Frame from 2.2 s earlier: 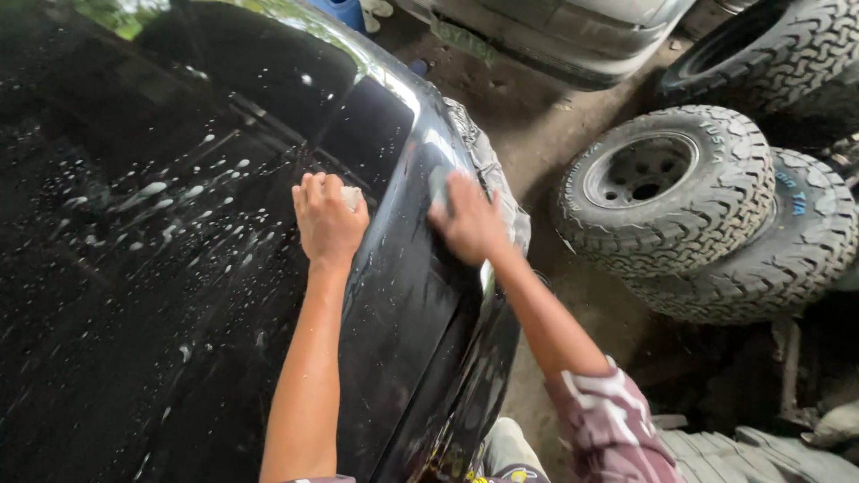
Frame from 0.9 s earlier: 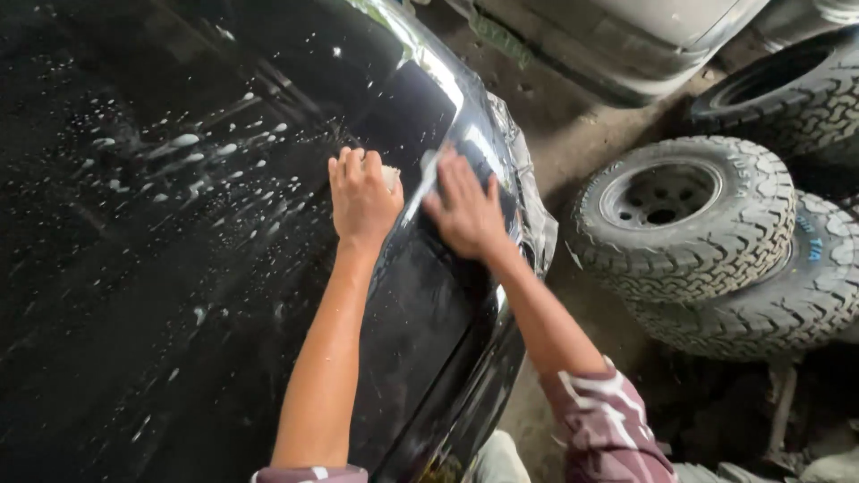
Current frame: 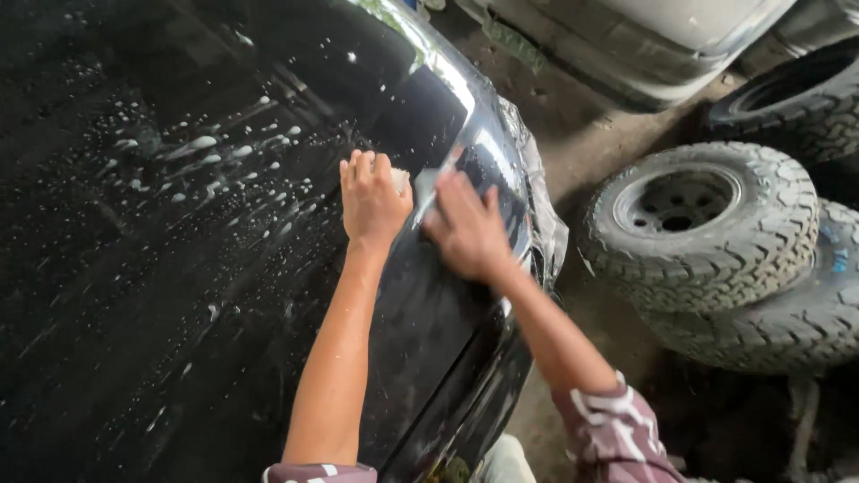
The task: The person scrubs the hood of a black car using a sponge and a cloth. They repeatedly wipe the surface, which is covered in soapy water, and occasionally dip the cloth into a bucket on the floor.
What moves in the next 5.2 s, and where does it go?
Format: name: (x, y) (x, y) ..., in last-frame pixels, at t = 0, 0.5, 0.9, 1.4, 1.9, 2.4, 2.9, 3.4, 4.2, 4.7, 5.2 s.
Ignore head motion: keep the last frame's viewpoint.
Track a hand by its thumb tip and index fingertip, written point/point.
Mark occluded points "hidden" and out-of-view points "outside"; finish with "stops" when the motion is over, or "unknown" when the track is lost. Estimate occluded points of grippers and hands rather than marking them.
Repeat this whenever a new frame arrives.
grey-blue flat sponge pad: (435, 192) (502, 196) (544, 204) (466, 184) (430, 242) (438, 211) (449, 197) (443, 225) (449, 191) (469, 153) (451, 194)
right hand: (428, 222)/(444, 176) (517, 211)/(529, 174) (527, 215)/(541, 193) (445, 209)/(457, 162) (405, 271)/(423, 214) (434, 234)/(441, 184) (436, 207)/(452, 171) (451, 234)/(441, 196) (433, 200)/(453, 162) (449, 169)/(471, 136) (434, 202)/(452, 159)

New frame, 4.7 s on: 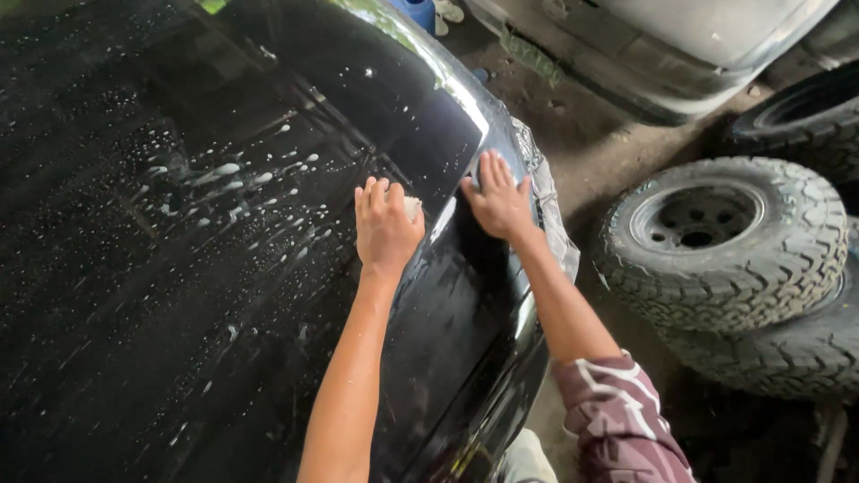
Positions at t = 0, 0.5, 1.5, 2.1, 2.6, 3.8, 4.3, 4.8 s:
white wadded cloth: (411, 208) (407, 206) (406, 211) (406, 216) (407, 221) (390, 230) (385, 244) (385, 248)
grey-blue flat sponge pad: (483, 176) (463, 216) (474, 224) (501, 138) (496, 123) (460, 334) (478, 272) (497, 240)
left hand: (418, 208)/(399, 193) (413, 205)/(395, 190) (413, 204)/(399, 196) (413, 207)/(399, 199) (412, 211)/(399, 205) (399, 224)/(383, 216) (386, 250)/(391, 230) (411, 244)/(394, 251)
right hand: (463, 191)/(486, 159) (446, 222)/(466, 181) (453, 235)/(473, 191) (485, 145)/(503, 125) (484, 125)/(499, 110) (447, 345)/(467, 291) (459, 286)/(485, 233) (463, 257)/(481, 221)

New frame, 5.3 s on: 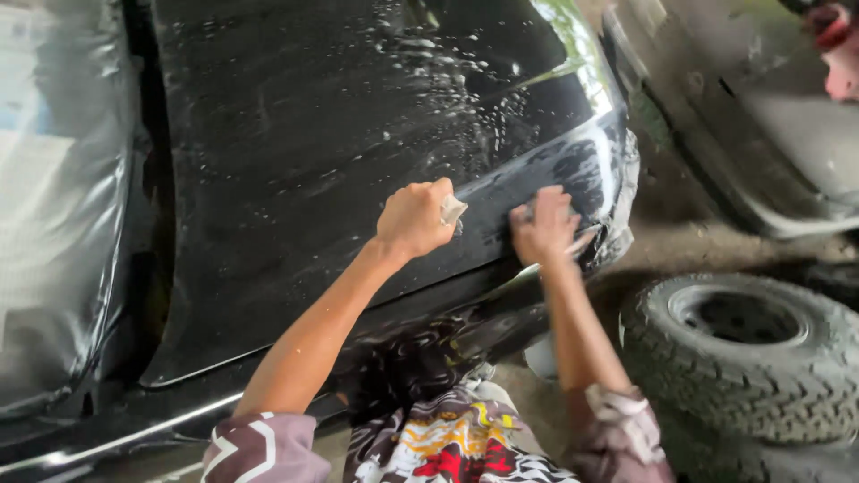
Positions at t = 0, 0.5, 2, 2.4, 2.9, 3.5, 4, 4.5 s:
white wadded cloth: (451, 209) (311, 278) (315, 220) (305, 183) (294, 162) (293, 168) (292, 166) (282, 169)
grey-blue flat sponge pad: (537, 215) (466, 221) (369, 256) (391, 230) (375, 226) (462, 144) (491, 136) (449, 146)
left hand: (458, 211)/(444, 203) (319, 276)/(307, 263) (328, 217)/(312, 207) (318, 182)/(300, 169) (301, 160)/(285, 153) (297, 166)/(280, 157) (296, 165)/(279, 157) (290, 166)/(271, 157)
right hand: (519, 209)/(550, 187) (453, 230)/(462, 200) (357, 264)/(366, 221) (366, 238)/(387, 194) (360, 239)/(377, 192) (446, 161)/(458, 142) (466, 138)/(498, 118) (421, 172)/(433, 150)

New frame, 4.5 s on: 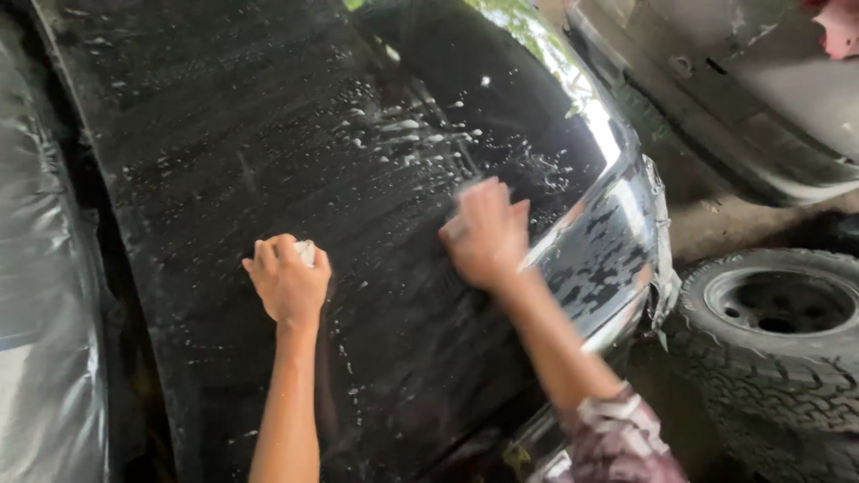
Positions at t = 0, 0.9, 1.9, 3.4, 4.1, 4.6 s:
white wadded cloth: (305, 252) (293, 263) (280, 266) (277, 272) (272, 271) (268, 277)
grey-blue flat sponge pad: (472, 203) (497, 194) (453, 277) (456, 295) (562, 150) (552, 125)
left hand: (311, 248)/(291, 243) (298, 254)/(281, 252) (289, 256)/(268, 255) (285, 265)/(266, 264) (280, 261)/(260, 264) (276, 266)/(262, 272)
right hand: (449, 233)/(456, 208) (477, 218)/(501, 186) (438, 306)/(459, 239) (453, 312)/(461, 255) (543, 171)/(562, 156) (539, 141)/(555, 112)

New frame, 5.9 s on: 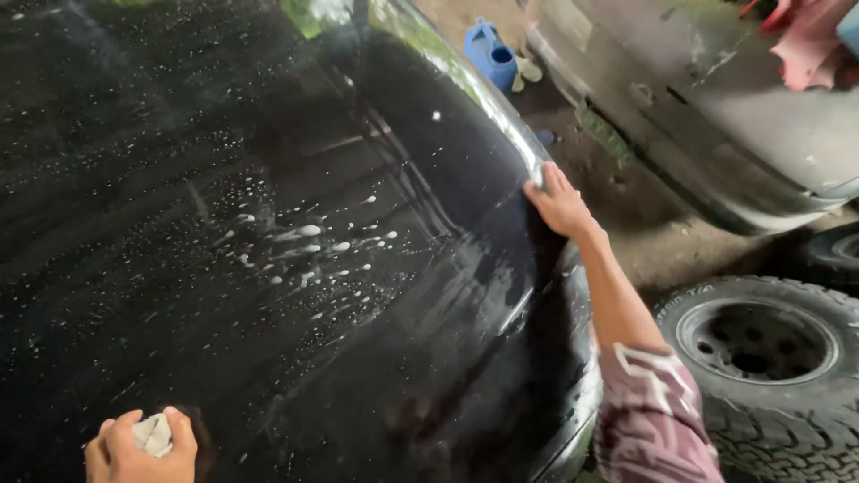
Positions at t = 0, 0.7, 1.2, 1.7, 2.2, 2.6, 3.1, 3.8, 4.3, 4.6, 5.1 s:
white wadded cloth: (153, 433) (151, 433) (163, 423) (146, 430) (137, 436) (300, 404) (434, 333) (442, 330) (434, 329) (428, 329) (428, 344)
grey-blue flat sponge pad: (542, 177) (493, 229) (426, 305) (474, 297) (534, 244) (510, 268) (555, 215) (547, 212) (531, 245) (456, 362) (513, 285)
left hand: (161, 420)/(141, 437) (163, 416)/(138, 429) (174, 405)/(146, 412) (154, 419)/(133, 433) (139, 433)/(127, 441) (325, 379)/(305, 371) (434, 324)/(425, 309) (440, 321)/(432, 303) (435, 328)/(423, 310) (431, 325)/(417, 311) (424, 340)/(415, 335)
right hand: (518, 194)/(533, 176) (484, 254)/(497, 210) (411, 337)/(425, 286) (464, 335)/(478, 286) (513, 259)/(538, 223) (490, 298)/(520, 245) (539, 228)/(559, 200) (534, 219)/(555, 186) (513, 269)/(536, 227) (441, 390)/(463, 322) (495, 307)/(513, 266)

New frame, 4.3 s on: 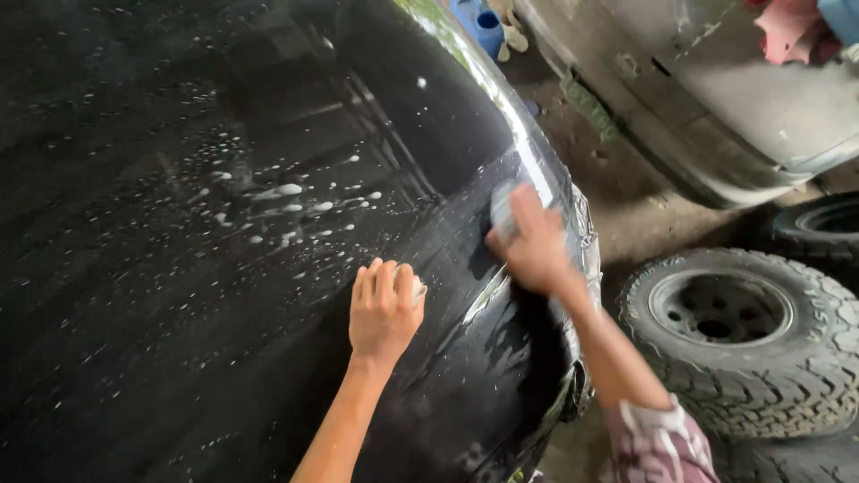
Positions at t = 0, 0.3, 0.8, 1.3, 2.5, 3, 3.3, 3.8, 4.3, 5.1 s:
white wadded cloth: (416, 288) (411, 289) (410, 301) outside (228, 436) (254, 410) (272, 396) (281, 384) (278, 392) (281, 392)
grey-blue flat sponge pad: (510, 211) (438, 320) (492, 248) (441, 288) (326, 405) (356, 343) (391, 307) (355, 361) (342, 368) (395, 272)
left hand: (417, 289)/(406, 271) (413, 286)/(399, 271) (406, 298)/(398, 292) (203, 466)/(178, 469) (238, 420)/(212, 419) (270, 393)/(245, 388) (285, 375)/(266, 370) (291, 373)/(273, 370) stops
right hand: (493, 234)/(515, 194) (423, 346)/(444, 282) (476, 269)/(493, 231) (439, 315)/(443, 287) (330, 447)/(329, 392) (358, 377)/(367, 324) (368, 338)/(403, 285) (341, 390)/(363, 332) (343, 382)/(363, 321) (367, 300)/(421, 244)

